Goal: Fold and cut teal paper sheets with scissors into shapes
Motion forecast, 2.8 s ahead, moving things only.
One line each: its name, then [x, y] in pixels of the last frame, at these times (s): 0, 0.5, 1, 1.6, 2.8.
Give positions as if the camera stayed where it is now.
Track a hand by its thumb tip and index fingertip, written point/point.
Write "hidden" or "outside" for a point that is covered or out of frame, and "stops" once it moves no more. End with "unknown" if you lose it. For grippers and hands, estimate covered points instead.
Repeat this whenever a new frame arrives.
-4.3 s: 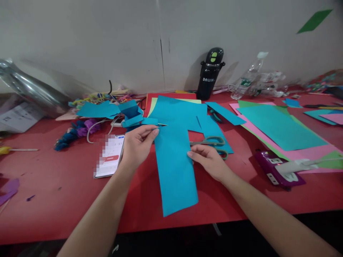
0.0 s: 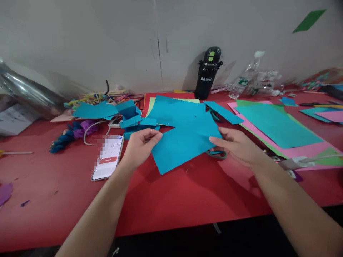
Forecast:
rectangular teal paper sheet: [186, 142] [190, 173] [186, 172] [187, 175] [187, 177]
left hand: [163, 136]/[162, 138] [188, 153]/[186, 155] [185, 146]/[182, 151] [184, 148]/[183, 153] [179, 142]/[178, 144]

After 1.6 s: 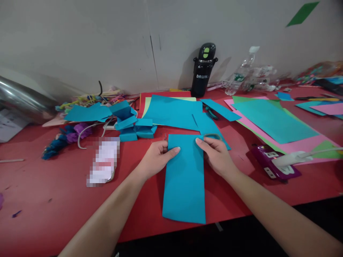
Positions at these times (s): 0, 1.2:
left hand: [182, 149]/[181, 153] [176, 143]/[175, 144]

